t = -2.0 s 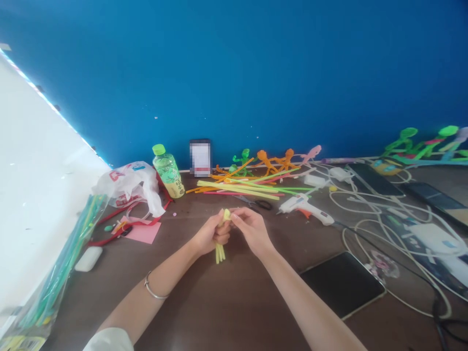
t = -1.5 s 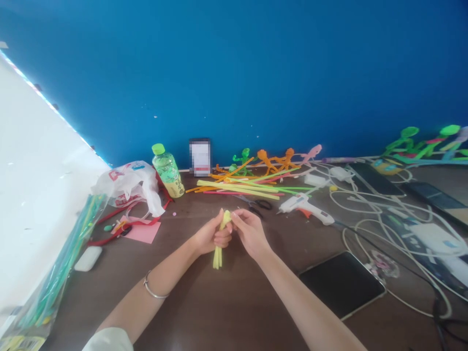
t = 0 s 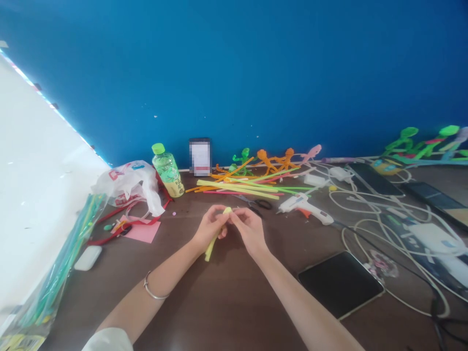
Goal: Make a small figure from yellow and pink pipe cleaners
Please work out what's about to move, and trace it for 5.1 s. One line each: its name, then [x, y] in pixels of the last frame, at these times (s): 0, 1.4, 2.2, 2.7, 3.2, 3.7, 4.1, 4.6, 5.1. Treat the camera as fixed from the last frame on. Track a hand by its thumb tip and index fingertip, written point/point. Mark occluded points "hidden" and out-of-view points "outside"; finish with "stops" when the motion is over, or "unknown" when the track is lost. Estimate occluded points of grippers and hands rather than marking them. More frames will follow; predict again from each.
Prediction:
left hand: [227, 213]/[226, 212] [224, 212]/[226, 210] [225, 214]/[226, 218] [228, 215]/[231, 218] [226, 213]/[228, 219] [225, 211]/[225, 215] [225, 214]/[229, 216] [225, 214]/[230, 224] [229, 218]/[231, 225]
right hand: [231, 213]/[233, 217] [229, 213]/[231, 221] [230, 214]/[230, 213] [231, 212]/[231, 213] [230, 214]/[230, 215] [230, 214]/[230, 215] [230, 219]/[227, 208] [231, 218]/[230, 215] [233, 214]/[234, 210]

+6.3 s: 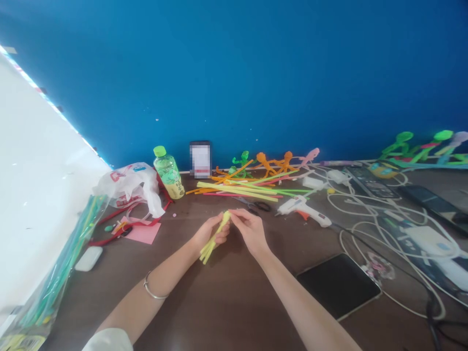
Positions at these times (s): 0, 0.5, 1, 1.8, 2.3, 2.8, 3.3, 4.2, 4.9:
yellow pipe cleaner figure: [216, 235] [223, 228] [222, 230] [222, 230] [219, 231] [220, 231] [222, 231] [222, 229] [219, 232]
left hand: [225, 213]/[228, 222] [228, 222]/[234, 222] [228, 220]/[230, 224] [228, 218]/[230, 225] [225, 218]/[226, 208] [225, 219]/[227, 211] [228, 222]/[232, 211] [227, 219]/[230, 208] [218, 209]/[216, 212]
right hand: [231, 216]/[228, 213] [240, 210]/[237, 208] [239, 216]/[233, 212] [237, 220]/[229, 213] [241, 215]/[234, 211] [235, 215]/[232, 212] stops

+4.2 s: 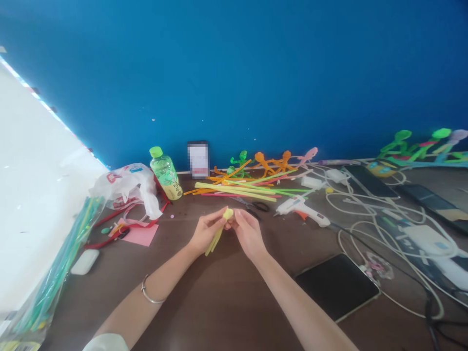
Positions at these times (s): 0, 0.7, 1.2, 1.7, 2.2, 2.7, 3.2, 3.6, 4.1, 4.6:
yellow pipe cleaner figure: [219, 230] [217, 234] [214, 225] [216, 228] [217, 229] [227, 227] [228, 231] stops
left hand: [225, 220]/[228, 209] [215, 210]/[214, 213] [216, 212]/[214, 203] [223, 217]/[224, 212] [222, 218]/[227, 211] [232, 229]/[236, 221] [234, 234]/[241, 224] stops
right hand: [236, 212]/[230, 214] [235, 214]/[230, 215] [267, 202]/[262, 198] [298, 215]/[302, 210] [295, 215]/[301, 208] [243, 227]/[234, 223] [246, 224]/[241, 226] [247, 232]/[238, 230] [245, 228]/[242, 227] [242, 224]/[241, 221]

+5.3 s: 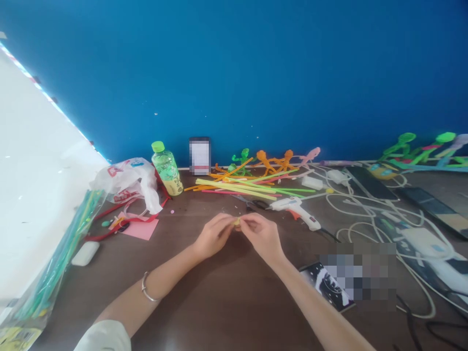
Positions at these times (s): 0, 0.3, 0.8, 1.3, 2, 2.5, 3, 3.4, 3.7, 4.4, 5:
yellow pipe cleaner figure: [230, 227] [225, 224] [223, 222] [222, 222] [218, 227] [219, 230] [218, 222] [221, 218] [215, 209] [219, 213] [220, 210]
left hand: [230, 228]/[238, 220] [228, 224]/[234, 216] [226, 223]/[231, 215] [225, 222]/[230, 214] [225, 215]/[226, 210] [226, 219]/[233, 216] [221, 213]/[224, 211] [218, 212]/[219, 201] [214, 207]/[218, 204] [217, 209]/[221, 205] [218, 210]/[220, 206]
right hand: [240, 220]/[240, 220] [235, 215]/[235, 217] [233, 216]/[232, 219] [234, 215]/[229, 221] [233, 216]/[227, 206] [233, 213]/[229, 209] [244, 203]/[238, 201] [218, 218]/[221, 215] [220, 208]/[218, 205] [220, 210]/[220, 210] [224, 211]/[222, 210]

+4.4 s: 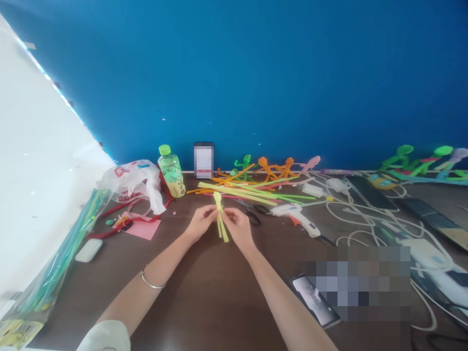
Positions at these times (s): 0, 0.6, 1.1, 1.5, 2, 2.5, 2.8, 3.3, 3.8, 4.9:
yellow pipe cleaner figure: [221, 215] [222, 213] [207, 209] [197, 214] [200, 214] [209, 206] [210, 203] [206, 206] [204, 205] [207, 214]
single yellow pipe cleaner: hidden hidden hidden hidden hidden hidden hidden [243, 187] [252, 206] [260, 219]
left hand: [219, 211]/[223, 208] [220, 213]/[222, 209] [210, 204]/[215, 201] [203, 209]/[198, 214] [205, 209]/[202, 214] [209, 201]/[210, 199] [209, 200]/[210, 200] [207, 199]/[208, 200] [201, 197]/[208, 204] [206, 200]/[208, 205]
right hand: [222, 213]/[222, 213] [226, 214]/[224, 213] [321, 291]/[280, 254] [364, 322]/[301, 269] [344, 317]/[302, 270] [234, 192]/[231, 192] [229, 191]/[227, 193] [236, 184]/[231, 183] [231, 205]/[229, 203] [222, 206]/[219, 208]

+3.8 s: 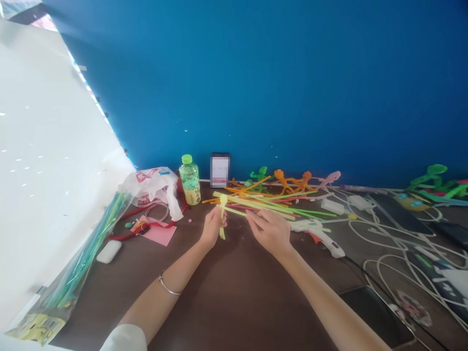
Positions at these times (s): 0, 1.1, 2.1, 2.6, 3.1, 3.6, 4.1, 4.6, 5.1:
yellow pipe cleaner figure: [222, 215] [225, 225] [229, 234] [230, 231] [232, 235] [231, 238] [231, 236] [234, 229] [236, 234]
single yellow pipe cleaner: [272, 220] [282, 235] [280, 203] [273, 223] [270, 224] [269, 227] [272, 226] [274, 230] [275, 230]
left hand: [220, 206]/[226, 215] [224, 210]/[225, 215] [238, 219]/[233, 228] [231, 214]/[229, 219] [234, 221]/[233, 222] [235, 223]/[234, 231] [235, 218]/[237, 235] [239, 225]/[239, 224] [242, 227]/[239, 234]
right hand: [251, 217]/[247, 214] [241, 217]/[238, 219] [238, 213]/[242, 220] [241, 223]/[236, 226] [239, 224]/[238, 224] [237, 225]/[235, 232] [239, 227]/[240, 235] [242, 222]/[241, 226] [246, 228]/[244, 232]

